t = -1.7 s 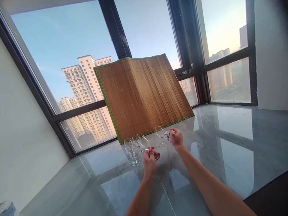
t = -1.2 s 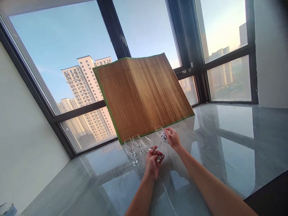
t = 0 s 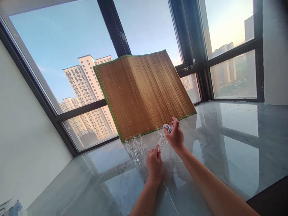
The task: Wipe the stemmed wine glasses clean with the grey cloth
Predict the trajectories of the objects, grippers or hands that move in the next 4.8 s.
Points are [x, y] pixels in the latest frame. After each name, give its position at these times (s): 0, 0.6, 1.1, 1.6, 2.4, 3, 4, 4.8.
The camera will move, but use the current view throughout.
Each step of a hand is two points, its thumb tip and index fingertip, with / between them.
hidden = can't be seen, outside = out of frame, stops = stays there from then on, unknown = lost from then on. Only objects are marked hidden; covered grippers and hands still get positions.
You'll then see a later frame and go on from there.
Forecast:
grey cloth: [168, 128] [161, 135] [159, 138] [158, 140] [157, 148] [158, 146] [149, 143] [161, 140]
clear stemmed wine glass: [162, 144] [157, 146] [154, 146] [154, 147] [156, 150] [157, 148] [144, 141] [154, 142]
left hand: [160, 152]/[160, 145] [157, 154]/[156, 147] [155, 156]/[154, 148] [153, 156]/[154, 149] [152, 157]/[153, 149] [155, 155]/[158, 154] [152, 149]/[152, 144] [153, 154]/[155, 147]
right hand: [166, 127]/[172, 118] [159, 134]/[157, 129] [161, 139]/[154, 130] [161, 138]/[154, 130] [153, 145]/[151, 137] [156, 134]/[156, 139] [150, 139]/[150, 137] unknown

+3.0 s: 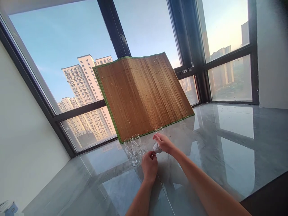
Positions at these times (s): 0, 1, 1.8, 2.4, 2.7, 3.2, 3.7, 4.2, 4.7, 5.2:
grey cloth: [157, 148] [148, 145] [159, 142] [167, 140] [167, 139] [170, 139] [180, 124] [142, 151] [151, 143] [147, 153]
clear stemmed wine glass: [156, 149] [143, 142] [152, 144] [164, 138] stops
clear stemmed wine glass: [132, 154] [132, 154] [132, 154] [131, 151] [131, 151] [131, 151] [130, 149] [138, 148] [146, 147] [145, 152]
left hand: [153, 157]/[157, 155] [150, 151]/[151, 146] [151, 155]/[153, 148] [136, 152]/[124, 147] [134, 153]/[124, 150] [135, 153]/[124, 151] [136, 154]/[130, 152] unknown
right hand: [154, 135]/[154, 141] [149, 140]/[149, 138] unknown

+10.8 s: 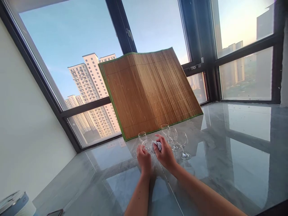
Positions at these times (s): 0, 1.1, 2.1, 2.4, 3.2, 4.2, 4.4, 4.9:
grey cloth: [157, 146] [152, 151] [157, 145] [151, 148] [155, 144] [156, 148] [157, 152] [156, 153]
clear stemmed wine glass: [148, 146] [149, 146] [150, 147] [148, 148] hidden [152, 150] [154, 152] [151, 147]
right hand: [155, 144]/[155, 137] [151, 149]/[151, 139] [157, 146]/[156, 137] [157, 153]/[151, 139] [157, 144]/[159, 134] [158, 148]/[158, 137] [157, 150]/[157, 140] [156, 152]/[155, 142]

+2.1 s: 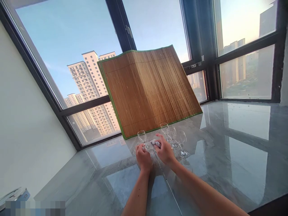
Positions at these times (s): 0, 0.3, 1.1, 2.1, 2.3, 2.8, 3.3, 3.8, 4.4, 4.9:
grey cloth: [156, 144] [149, 147] [154, 142] [155, 147] [156, 150] [155, 152] [156, 149] [158, 151] [157, 150] [154, 147]
clear stemmed wine glass: [149, 146] [147, 147] hidden [151, 149] [152, 150] [150, 146] [153, 141] [155, 139] [156, 135] [157, 132]
clear stemmed wine glass: [142, 137] [142, 137] [142, 137] [142, 137] [142, 137] [142, 137] [142, 137] [142, 137] [142, 140] [147, 144]
right hand: [156, 144]/[155, 135] [156, 152]/[150, 137] [155, 143]/[157, 133] [157, 147]/[157, 136] [156, 149]/[155, 139] [155, 151]/[153, 140] [156, 149]/[156, 139] [159, 150]/[159, 145] [158, 152]/[157, 148] [155, 149]/[151, 138]

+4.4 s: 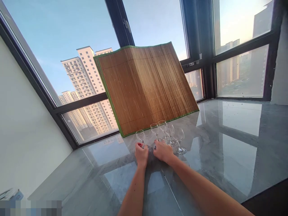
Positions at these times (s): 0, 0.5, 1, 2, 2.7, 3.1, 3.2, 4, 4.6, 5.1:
grey cloth: [155, 147] [153, 144] [156, 137] [150, 144] [155, 143] [156, 144] [156, 143] [156, 140] [193, 113] [193, 125]
clear stemmed wine glass: [141, 138] [146, 141] [150, 141] [147, 145] [145, 143] [139, 142] [138, 141] [139, 139] [161, 141] [163, 139]
left hand: [144, 146]/[142, 143] [143, 146]/[145, 143] [142, 148]/[146, 145] [145, 145]/[147, 146] [151, 141]/[149, 138] [147, 140]/[148, 139] [147, 140]/[148, 140] [149, 142]/[150, 148] [163, 147]/[163, 151] [165, 151]/[165, 150]
right hand: [157, 149]/[155, 146] [154, 146]/[150, 135] [157, 140]/[154, 132] [154, 148]/[148, 137] [154, 145]/[152, 136] [155, 144]/[155, 138] [155, 143]/[156, 138] [156, 141]/[156, 134] [190, 114]/[196, 109] [188, 125]/[190, 122]

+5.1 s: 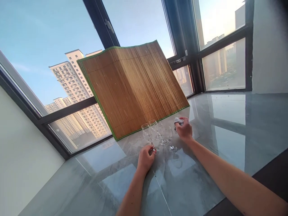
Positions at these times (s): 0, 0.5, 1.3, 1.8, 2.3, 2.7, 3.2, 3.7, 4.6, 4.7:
grey cloth: [179, 122] [176, 123] [175, 124] [176, 125] [176, 128] [176, 139] stops
clear stemmed wine glass: [170, 138] [170, 138] [170, 138] [170, 138] [170, 138] [170, 138] [170, 138] [165, 136] [135, 156] [134, 155]
clear stemmed wine glass: [147, 132] [147, 132] [145, 132] [127, 139] [122, 142] [118, 143] stops
clear stemmed wine glass: [152, 140] [153, 138] [149, 136] [130, 144] [124, 146] [120, 148] [121, 148] [121, 148] [124, 150] [124, 150]
left hand: [156, 151]/[156, 150] [154, 150]/[154, 147] [154, 145]/[154, 138] [138, 152]/[137, 146] unknown
right hand: [177, 122]/[179, 119] [175, 124]/[177, 120] [174, 125]/[175, 121] [175, 126]/[176, 122] [175, 129]/[177, 126] [177, 122]/[177, 116] [160, 135]/[164, 123] [159, 136]/[162, 128] [124, 162]/[130, 154] [124, 163]/[130, 154]

